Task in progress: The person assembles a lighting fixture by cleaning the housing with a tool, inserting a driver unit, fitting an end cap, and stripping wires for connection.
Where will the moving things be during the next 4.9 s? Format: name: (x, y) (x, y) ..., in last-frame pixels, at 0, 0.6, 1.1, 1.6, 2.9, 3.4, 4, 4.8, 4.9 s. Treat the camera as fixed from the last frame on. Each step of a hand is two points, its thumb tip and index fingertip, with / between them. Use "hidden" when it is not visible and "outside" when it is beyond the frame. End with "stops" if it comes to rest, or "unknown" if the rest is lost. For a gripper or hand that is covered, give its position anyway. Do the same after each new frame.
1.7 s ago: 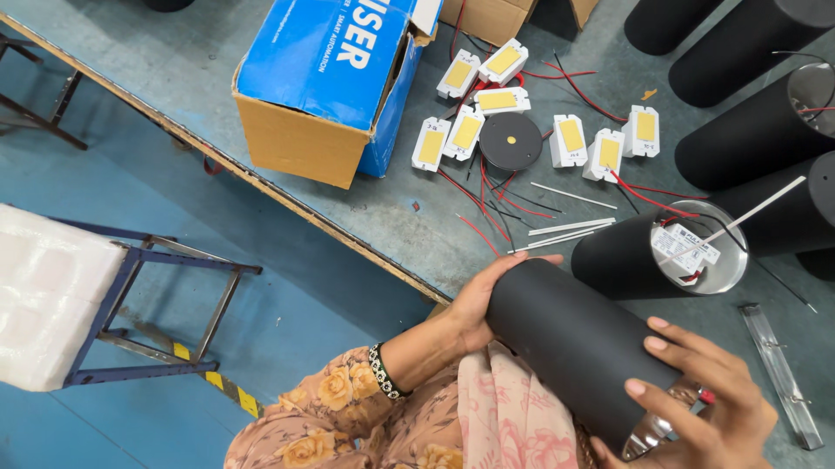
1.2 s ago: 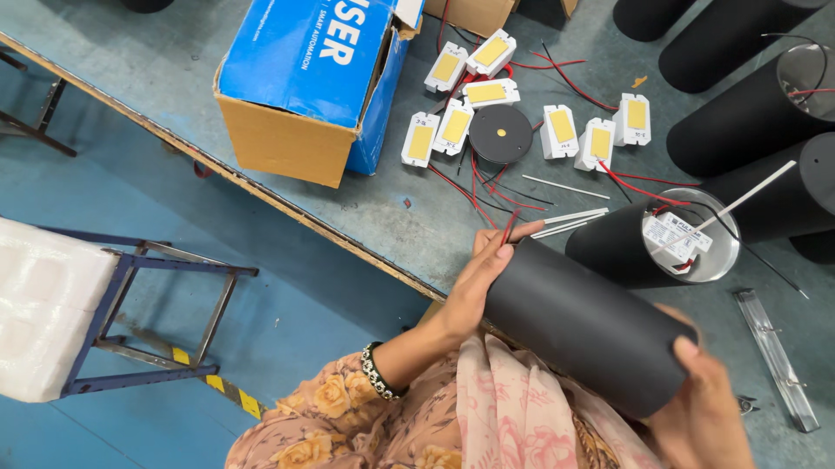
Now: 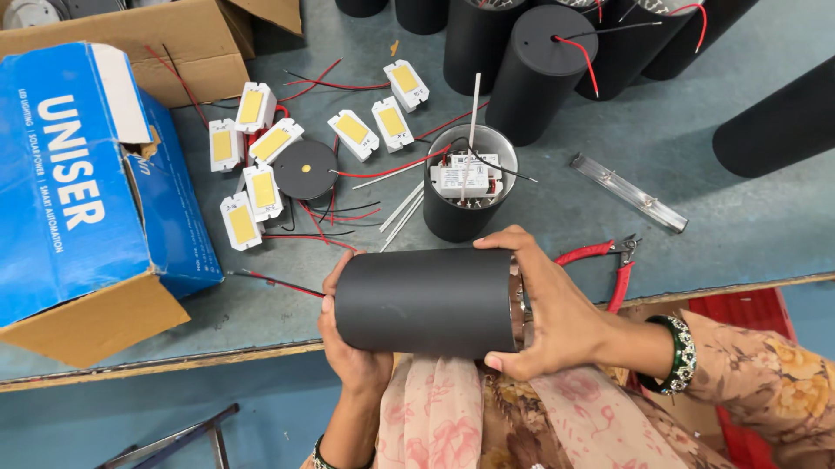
black cylindrical housing with end cap: (428, 302) (443, 320) (456, 306) (476, 307) (486, 291) (492, 311) (489, 313) (500, 305) (503, 307)
left hand: (325, 296)/(353, 254) (350, 282)/(381, 253) (336, 293)/(364, 245) (384, 265)/(414, 245) (377, 292)/(402, 245) (382, 279)/(420, 242) (402, 266)/(442, 252) (397, 266)/(433, 242) (398, 264)/(435, 242)
right hand: (492, 358)/(483, 243) (521, 369)/(484, 328) (516, 363)/(515, 250) (544, 318)/(517, 353) (542, 351)/(542, 244) (563, 380)/(541, 310) (562, 345)/(520, 373) (571, 366)/(539, 279) (573, 366)/(538, 287)

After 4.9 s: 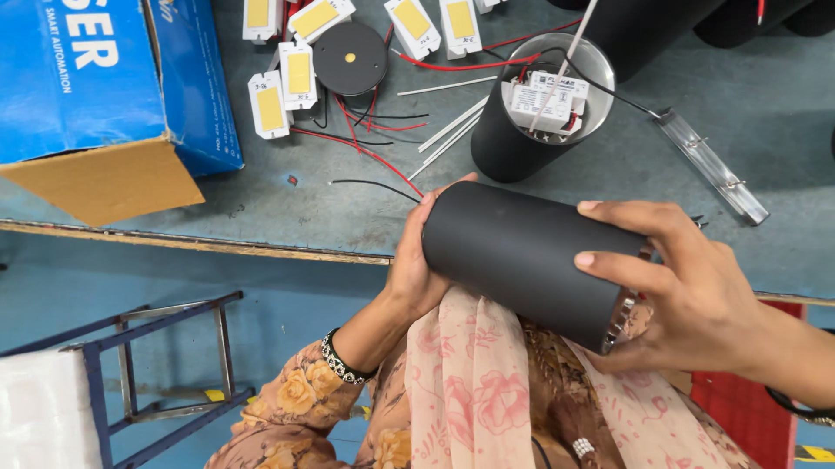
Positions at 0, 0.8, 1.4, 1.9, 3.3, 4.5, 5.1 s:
black cylindrical housing with end cap: (534, 264) (520, 247) (513, 251) (518, 246) (504, 245) (518, 272) (522, 261)
left hand: (429, 193)/(473, 179) (397, 202)/(433, 167) (397, 208)/(430, 184) (401, 207)/(430, 179) (397, 203)/(430, 176) (423, 202)/(463, 191) (408, 203)/(445, 178)
right hand: (592, 340)/(588, 252) (590, 280)/(585, 199) (554, 313)/(594, 205) (570, 302)/(601, 202) (539, 309)/(581, 208) (567, 316)/(558, 322) (555, 331)/(604, 254)

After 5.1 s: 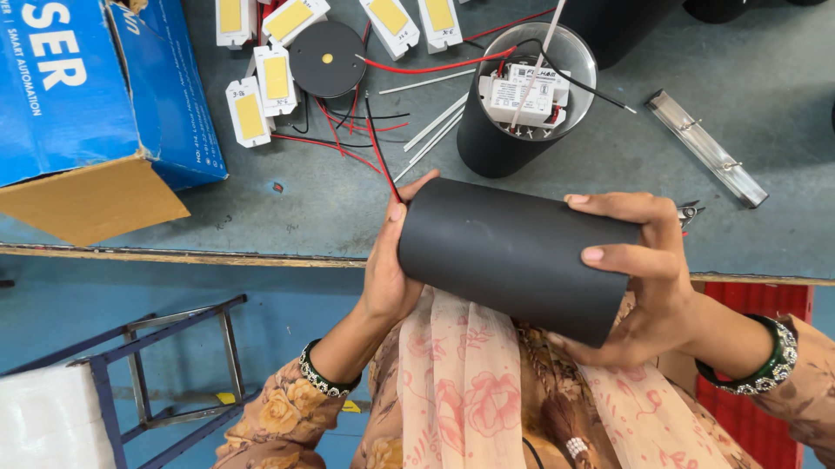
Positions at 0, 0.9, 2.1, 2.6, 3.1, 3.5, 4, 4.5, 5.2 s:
black cylindrical housing with end cap: (515, 259) (504, 291) (525, 256) (525, 269) (528, 247) (525, 257) (517, 250) (525, 243) (534, 248)
left hand: (396, 204)/(434, 176) (422, 212)/(463, 211) (413, 212)/(441, 182) (415, 214)/(446, 192) (408, 237)/(430, 179) (413, 236)/(435, 192) (425, 222)/(440, 187) (426, 216)/(441, 181) (432, 223)/(450, 184)
right hand: (552, 330)/(597, 252) (580, 304)/(543, 362) (549, 315)/(606, 240) (547, 333)/(600, 264) (573, 299)/(612, 224) (555, 308)/(600, 236) (570, 271)/(586, 212) (582, 263)/(595, 207) (590, 287)/(612, 219)

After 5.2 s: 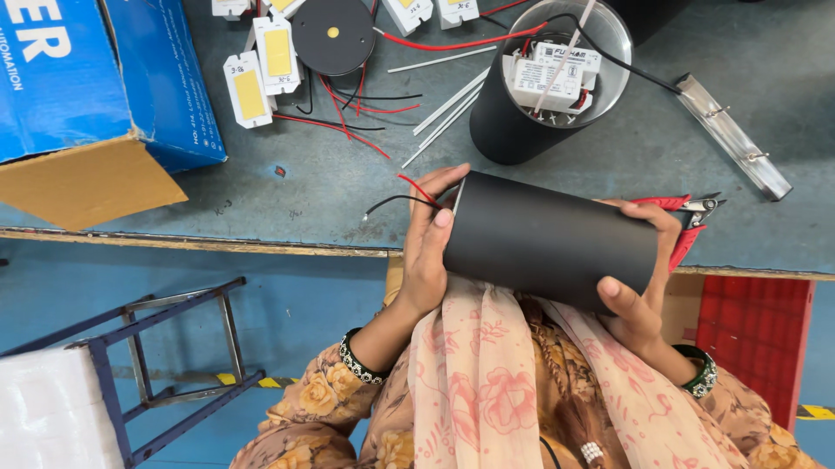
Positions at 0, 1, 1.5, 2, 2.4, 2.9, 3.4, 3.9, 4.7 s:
black cylindrical housing with end cap: (549, 241) (537, 259) (558, 238) (556, 237) (557, 241) (536, 227) (549, 236) (551, 236) (566, 242)
left hand: (442, 213)/(462, 171) (436, 190)/(468, 171) (440, 231)/(458, 163) (447, 227)/(464, 169) (435, 215)/(455, 163) (435, 199)/(458, 167) (440, 198)/(460, 162) (445, 217)/(463, 165) (432, 235)/(449, 168)
right hand: (607, 283)/(631, 212) (557, 323)/(618, 257) (624, 285)/(644, 208) (635, 273)/(640, 202) (609, 287)/(646, 215) (592, 253)/(612, 194) (609, 276)/(636, 205) (623, 272)/(636, 202) (636, 285)/(658, 201)

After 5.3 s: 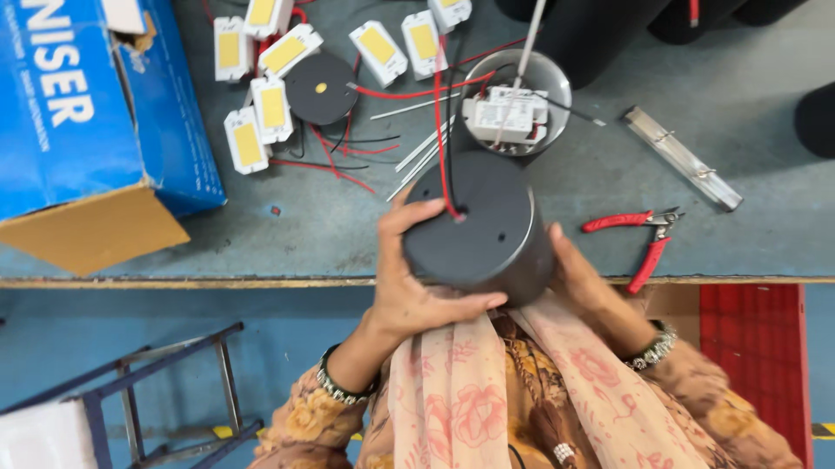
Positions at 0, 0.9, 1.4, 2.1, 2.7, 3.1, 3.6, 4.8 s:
black cylindrical housing with end cap: (480, 231) (512, 223) (518, 220) (509, 229) (519, 227) (557, 293) (576, 318) (399, 171)
clear bar tool with two pins: (682, 159) (641, 193) (546, 162) (498, 190) (506, 211) (564, 277) (604, 308) (434, 121)
left hand: (504, 303)/(441, 205) (530, 282)/(463, 178) (539, 290)/(486, 171) (508, 289)/(431, 193) (526, 282)/(482, 175) (518, 366)/(535, 223) (519, 366)/(584, 258) (430, 225)/(314, 132)
right hand: (554, 225)/(524, 215) (666, 184)/(642, 174) (576, 168)/(553, 140) (532, 210)/(506, 175) (543, 232)/(513, 192) (597, 299)/(566, 258) (627, 329)/(593, 291) (440, 135)/(442, 40)

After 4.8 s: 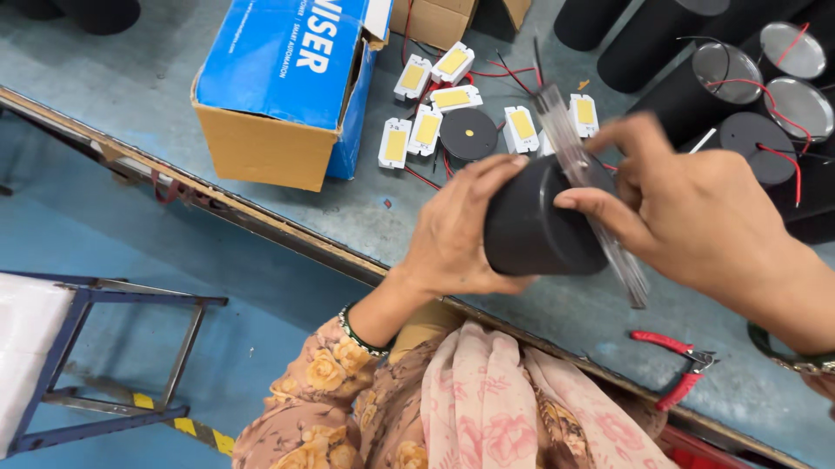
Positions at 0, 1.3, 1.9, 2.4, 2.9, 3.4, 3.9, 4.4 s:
clear bar tool with two pins: (591, 195) hidden (721, 304) (749, 282) stops
long white cable tie: (702, 141) (702, 141) (702, 141) (694, 166) (707, 225) (673, 214) hidden hidden

